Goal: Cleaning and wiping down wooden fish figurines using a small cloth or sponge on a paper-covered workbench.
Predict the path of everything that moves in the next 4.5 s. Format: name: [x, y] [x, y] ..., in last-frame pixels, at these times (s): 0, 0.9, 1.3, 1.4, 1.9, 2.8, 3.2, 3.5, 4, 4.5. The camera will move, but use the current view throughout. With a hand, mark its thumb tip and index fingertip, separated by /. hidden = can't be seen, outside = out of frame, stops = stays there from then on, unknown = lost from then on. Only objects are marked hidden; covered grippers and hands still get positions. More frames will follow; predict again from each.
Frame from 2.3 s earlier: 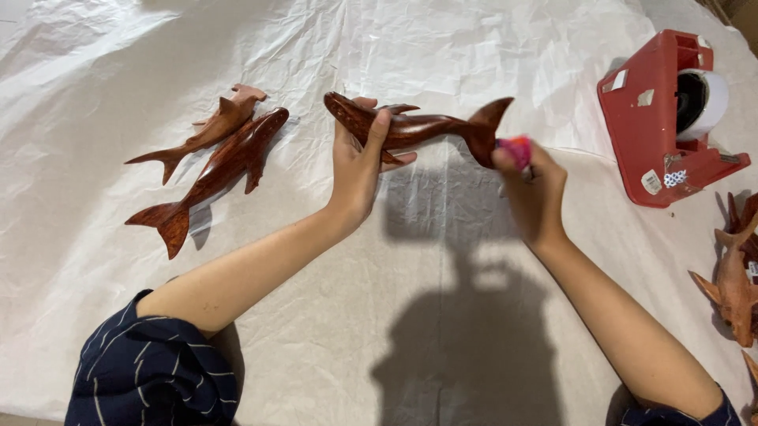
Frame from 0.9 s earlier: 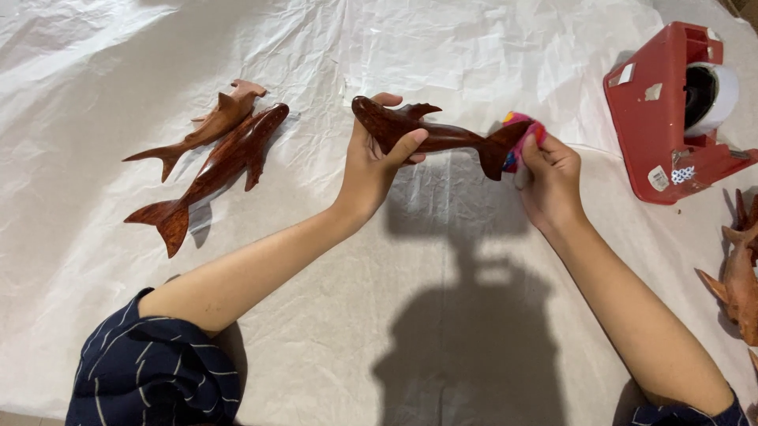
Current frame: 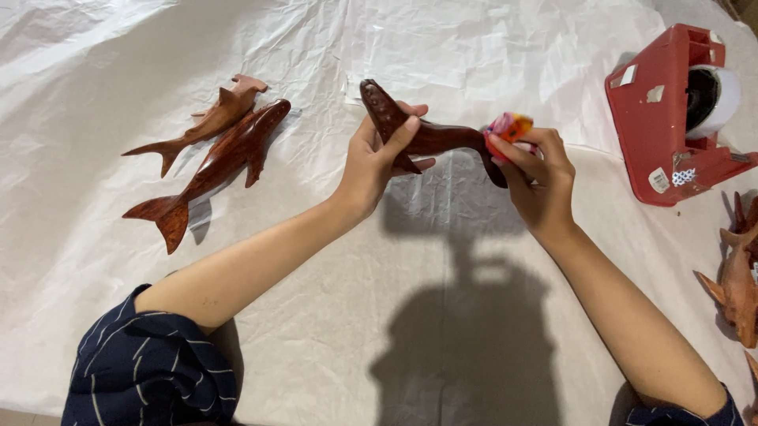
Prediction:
dark wooden whale figurine: [424, 137] [431, 142] [424, 137] [418, 135] [426, 132] [418, 121] [406, 111] [447, 197] [441, 121] [397, 106]
small pink multicolored cloth: [508, 134] [481, 134] [496, 153] [494, 154] [513, 150] [483, 133] [548, 114] [489, 152] [503, 151] [473, 171]
left hand: [417, 117]/[412, 110] [427, 129]/[426, 117] [408, 114]/[406, 93] [402, 113]/[398, 92] [426, 124]/[414, 99] [416, 117]/[397, 85] [410, 121]/[377, 84] [459, 216]/[468, 176] [455, 163]/[425, 102] [387, 110]/[388, 93]
right hand: [492, 154]/[490, 138] [497, 156]/[483, 134] [486, 159]/[487, 156] [482, 160]/[484, 162] [497, 166]/[499, 156] [479, 155]/[488, 145] [548, 139]/[529, 141] [501, 172]/[496, 159] [491, 158]/[507, 167] [466, 178]/[480, 179]

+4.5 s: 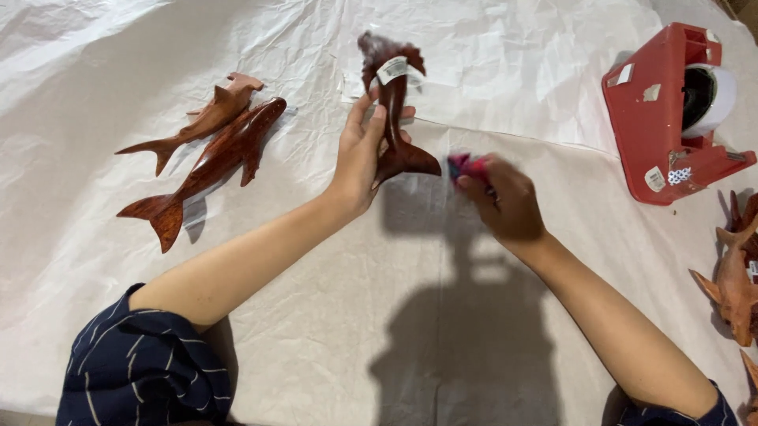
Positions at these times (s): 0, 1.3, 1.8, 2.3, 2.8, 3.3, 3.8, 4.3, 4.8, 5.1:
dark wooden whale figurine: [392, 104] [460, 150] [456, 146] [453, 145] [452, 145] [453, 146] [459, 146] [302, 65] [165, 59] [165, 76]
small pink multicolored cloth: [469, 169] [524, 133] [525, 129] [513, 132] [512, 132] [513, 130] [520, 125] [506, 131] [498, 136] [497, 139]
left hand: [382, 108]/[384, 91] [443, 162]/[458, 133] [438, 156]/[453, 130] [437, 156]/[451, 131] [438, 156]/[450, 130] [439, 157]/[448, 130] [445, 167]/[445, 122] [276, 93]/[303, 33] [160, 75]/[157, 34] [158, 93]/[162, 60]
right hand: [461, 176]/[475, 178] [533, 141]/[528, 134] [535, 142]/[494, 124] [495, 154]/[491, 123] [492, 153]/[489, 120] [489, 153]/[490, 120] [498, 152]/[506, 113] [481, 156]/[485, 132] [477, 162]/[477, 143] [477, 161]/[477, 146]

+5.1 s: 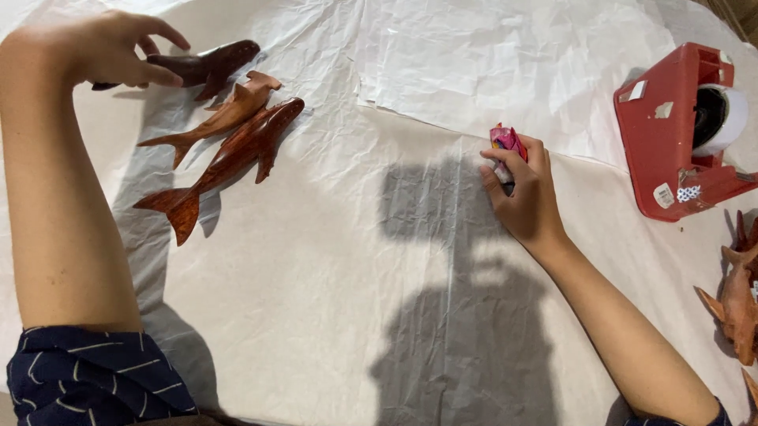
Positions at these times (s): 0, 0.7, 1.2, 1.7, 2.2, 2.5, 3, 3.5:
dark wooden whale figurine: [184, 69] [179, 112] [185, 127] stops
small pink multicolored cloth: [507, 146] [503, 146] [504, 146] [493, 156] hidden hidden hidden hidden
light wooden hammerhead shark figurine: [739, 302] [739, 302] [739, 302] [739, 302] [739, 302] [743, 308] [740, 314] [645, 256]
left hand: [176, 85]/[181, 53] [216, 89]/[205, 71] [285, 78]/[277, 25] [447, 222]/[463, 193] [453, 216]/[468, 190] [451, 215]/[466, 191] [448, 218]/[459, 191] [451, 204]/[452, 198]
right hand: [486, 167]/[486, 152] [483, 169]/[482, 156] [484, 169]/[482, 154] [492, 178]/[480, 165] [741, 233]/outside [707, 245]/outside [704, 243]/[750, 272] [576, 226]/[578, 230]

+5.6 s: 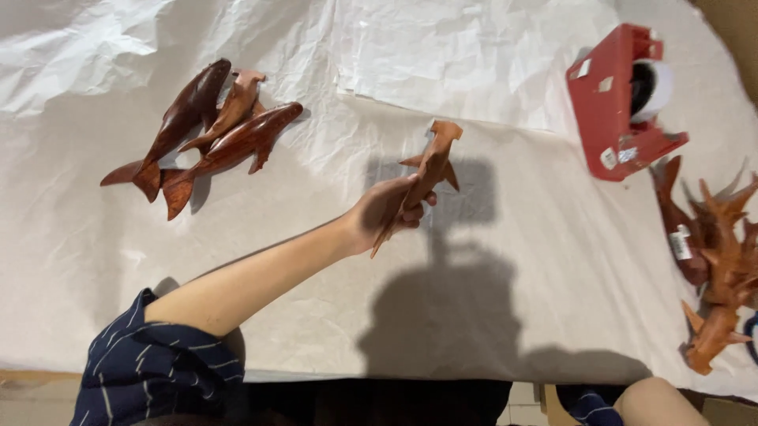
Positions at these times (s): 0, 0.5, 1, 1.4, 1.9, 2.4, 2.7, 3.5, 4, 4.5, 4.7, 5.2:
small pink multicolored cloth: hidden [478, 127] [446, 154] [447, 198] [470, 172] [473, 194] [493, 177] [479, 150] [448, 175] [482, 150] [475, 156] [499, 152]
light wooden hammerhead shark figurine: [428, 175] [442, 171] [442, 174] [431, 206] [454, 179] [442, 186] [468, 167] [444, 162] [434, 164] [439, 158] stops
left hand: [416, 173]/[423, 189] [435, 187]/[450, 173] [440, 192]/[455, 179] [447, 198]/[445, 211] [444, 207]/[450, 180] [443, 184]/[448, 181] [451, 209]/[442, 156] [411, 175]/[432, 155] [426, 176]/[430, 168] [425, 170]/[432, 162] [427, 174]/[434, 163] [424, 170]/[430, 158]

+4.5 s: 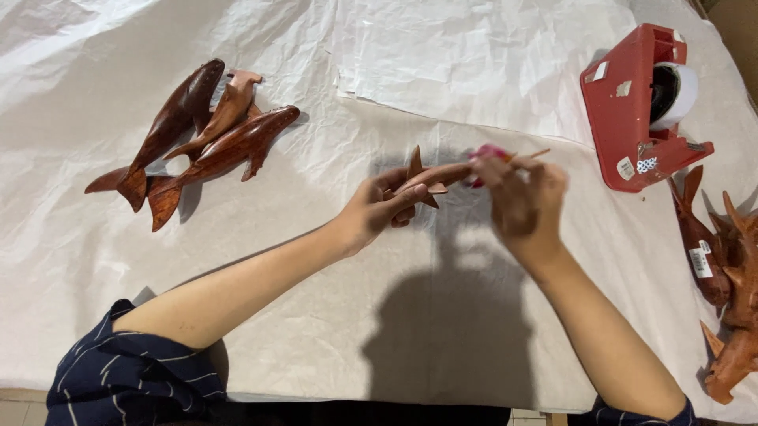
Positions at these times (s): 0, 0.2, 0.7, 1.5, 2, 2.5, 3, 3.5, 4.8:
small pink multicolored cloth: [487, 162] [479, 168] [505, 164] [501, 158] [503, 161] [515, 163] [499, 176] [484, 171] [492, 163]
light wooden hammerhead shark figurine: [438, 176] [440, 179] [435, 175] [441, 195] [449, 194] [448, 186] [442, 178] [443, 185] [449, 183]
left hand: [425, 184]/[433, 175] [427, 189]/[435, 176] [424, 185]/[431, 171] [432, 212]/[445, 182] [440, 215]/[457, 189] [442, 211]/[422, 153] [429, 197]/[425, 163] [431, 204]/[424, 165] [429, 185]/[439, 162]
right hand: [493, 178]/[470, 163] [492, 182]/[471, 169] [521, 151]/[507, 150] [510, 159]/[499, 140] [506, 169]/[513, 126] [501, 174]/[513, 148] [490, 184]/[497, 164] [473, 196]/[479, 147] [502, 169]/[504, 136]

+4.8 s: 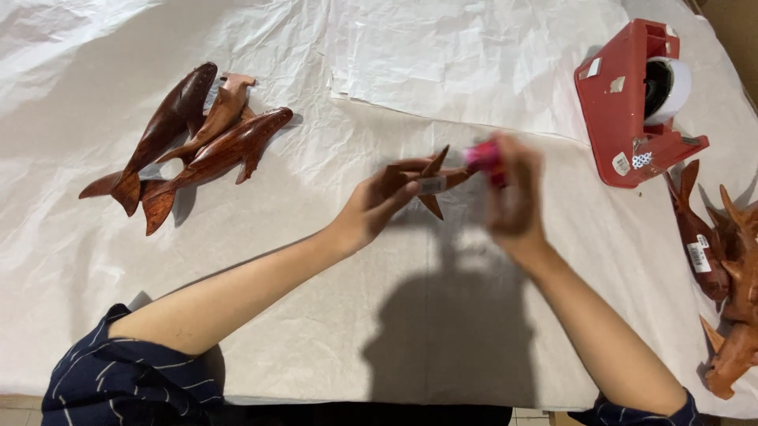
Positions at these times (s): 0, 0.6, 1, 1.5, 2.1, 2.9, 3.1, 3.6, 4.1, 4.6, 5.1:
small pink multicolored cloth: [486, 160] [461, 174] [466, 173] [470, 164] [414, 221] [467, 191] [453, 197] [456, 184] [460, 198] [450, 209] [470, 198]
light wooden hammerhead shark figurine: [443, 181] [441, 190] [442, 188] [443, 184] [452, 197] [444, 196] [437, 197] [433, 181] [427, 187] [425, 192] [430, 189]
left hand: [423, 183]/[433, 160] [425, 191]/[435, 172] [423, 189]/[432, 169] [421, 190]/[431, 169] [423, 193]/[447, 185] [422, 188]/[440, 177] [417, 184]/[438, 172] [396, 159]/[421, 162] [439, 203]/[441, 196] [431, 219]/[429, 206] [440, 206]/[437, 207]
right hand: [496, 166]/[497, 133] [455, 187]/[452, 179] [459, 187]/[452, 183] [473, 177]/[464, 172] [424, 231]/[412, 227] [465, 184]/[461, 176] [452, 197]/[453, 177] [457, 189]/[452, 169] [445, 205]/[451, 179] [436, 215]/[442, 186] [449, 204]/[460, 178]

